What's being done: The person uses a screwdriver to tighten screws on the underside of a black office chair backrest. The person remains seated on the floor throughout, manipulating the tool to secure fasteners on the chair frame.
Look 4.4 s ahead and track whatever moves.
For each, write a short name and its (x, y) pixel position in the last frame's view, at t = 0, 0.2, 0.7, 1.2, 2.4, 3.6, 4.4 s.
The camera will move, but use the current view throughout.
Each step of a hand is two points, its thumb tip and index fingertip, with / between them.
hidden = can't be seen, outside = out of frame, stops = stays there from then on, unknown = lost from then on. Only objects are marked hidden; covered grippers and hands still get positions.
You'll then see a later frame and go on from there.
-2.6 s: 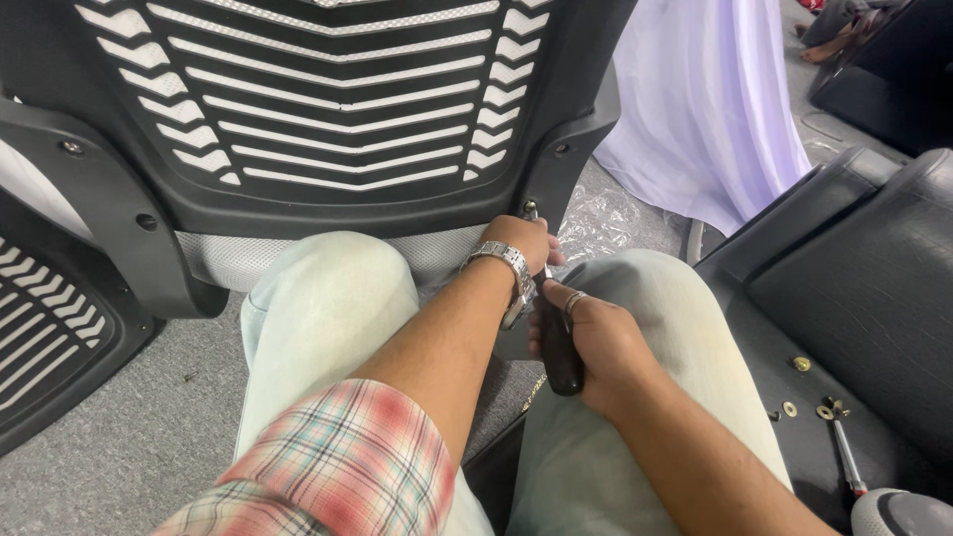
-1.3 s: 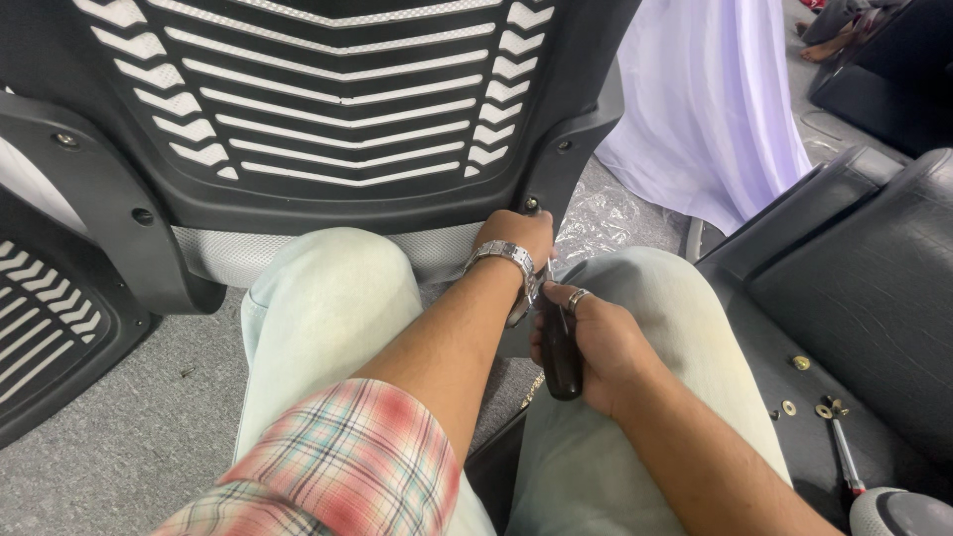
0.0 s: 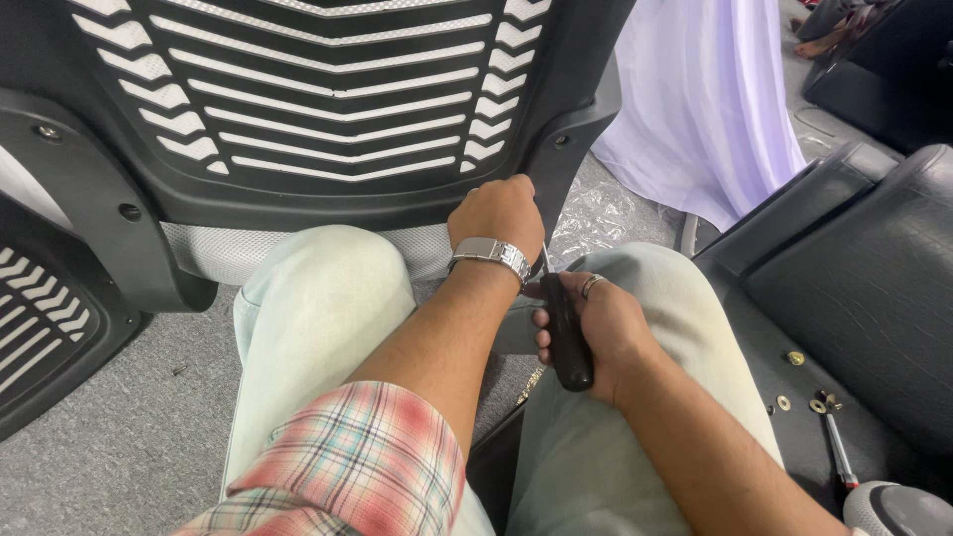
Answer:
black-handled screwdriver: (563, 320) (568, 319) (572, 317) (583, 317) (570, 322) (562, 323) (562, 325)
left hand: (518, 203)/(525, 195) (518, 205)/(524, 206) (521, 194)/(522, 203) (526, 190)/(526, 196) (535, 215)/(545, 232) (527, 201)/(513, 215) (535, 207)/(523, 202)
right hand: (572, 283)/(532, 291) (569, 276)/(535, 279) (568, 268)/(534, 277) (569, 262)/(540, 279) (556, 280)/(543, 263) (551, 279)/(543, 275) (542, 280)/(539, 275)

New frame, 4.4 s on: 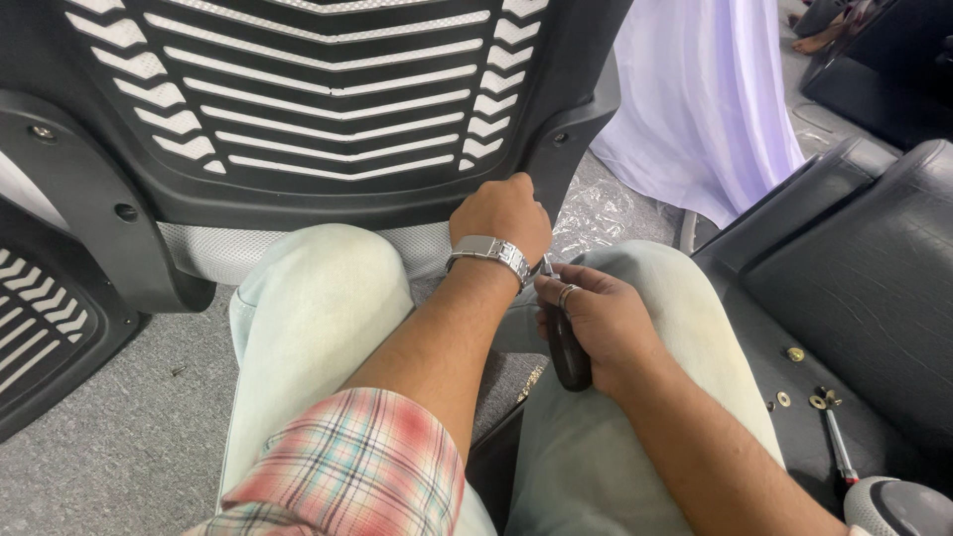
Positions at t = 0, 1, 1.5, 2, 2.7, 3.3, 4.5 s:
left hand: (534, 204)/(522, 199) (535, 204)/(523, 223) (534, 203)/(527, 229) (538, 204)/(537, 226) (544, 211)/(545, 232) (541, 205)/(527, 191) (521, 205)/(522, 201)
right hand: (541, 278)/(538, 273) (541, 279)/(541, 270) (565, 272)/(530, 293) (563, 273)/(533, 293) (562, 277)/(532, 307) (539, 281)/(543, 300) (547, 283)/(536, 295)

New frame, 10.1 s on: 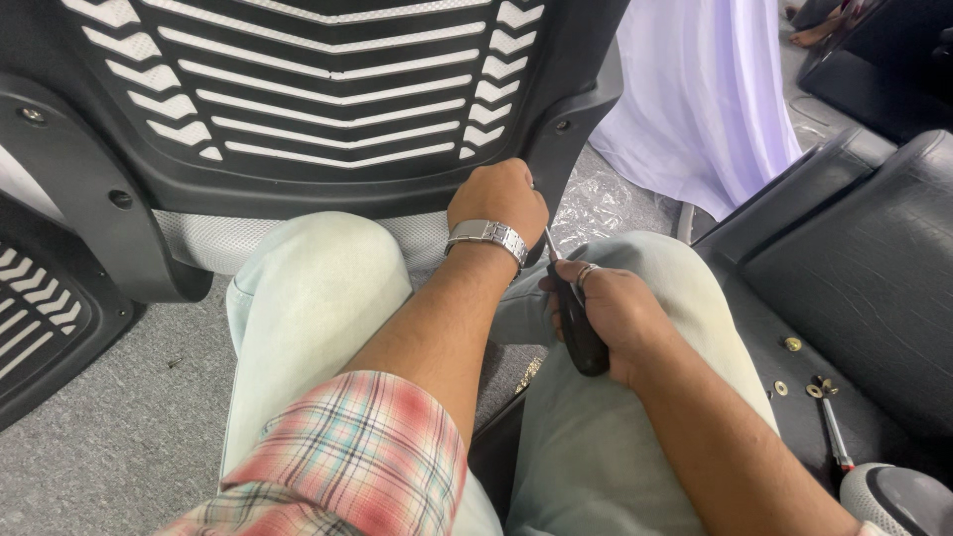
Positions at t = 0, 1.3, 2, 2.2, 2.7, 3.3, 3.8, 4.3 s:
black-handled screwdriver: (573, 308) (581, 308) (576, 312) (577, 312) (574, 312) (572, 311) (579, 311) (679, 264)
left hand: (527, 193)/(526, 184) (530, 194)/(527, 186) (530, 192)/(525, 185) (531, 195)/(525, 186) (531, 197)/(529, 187) (528, 194)/(516, 186) (532, 201)/(519, 186) (622, 196)/(616, 173)
right hand: (562, 261)/(544, 289) (559, 257)/(554, 277) (572, 276)/(548, 262) (571, 277)/(551, 261) (571, 277)/(548, 269) (569, 278)/(549, 268) (572, 257)/(551, 269) (665, 207)/(652, 211)

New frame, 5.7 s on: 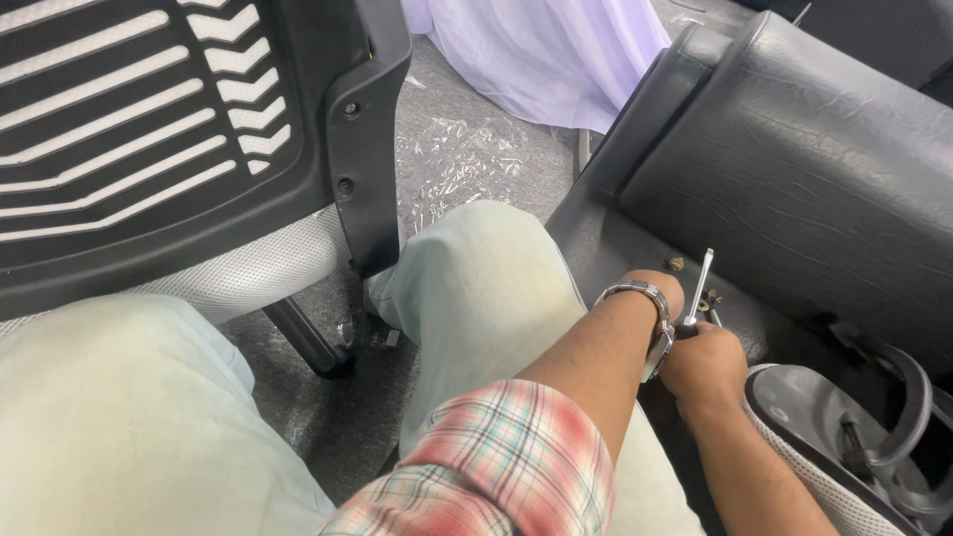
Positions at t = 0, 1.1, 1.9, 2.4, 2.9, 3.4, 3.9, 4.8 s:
black-handled screwdriver: (686, 335) (691, 358) (614, 332) (606, 285) (603, 272) (604, 272) (617, 264) (601, 269)
brass-colored screw: (351, 109) (351, 109) (351, 109) (351, 109) (556, 142) (558, 143) stops
left hand: (667, 308)/(666, 309) (683, 287)/(679, 291) (587, 234)/(603, 256) (578, 195)/(596, 210) (574, 177)/(595, 192) (575, 178)/(595, 191) stops
right hand: (655, 342)/(677, 333) (672, 298)/(657, 301) (589, 282)/(571, 281) (608, 267)/(583, 269) (621, 255)/(584, 260) (619, 258)/(592, 266) (632, 254)/(586, 243) (602, 249)/(572, 258)

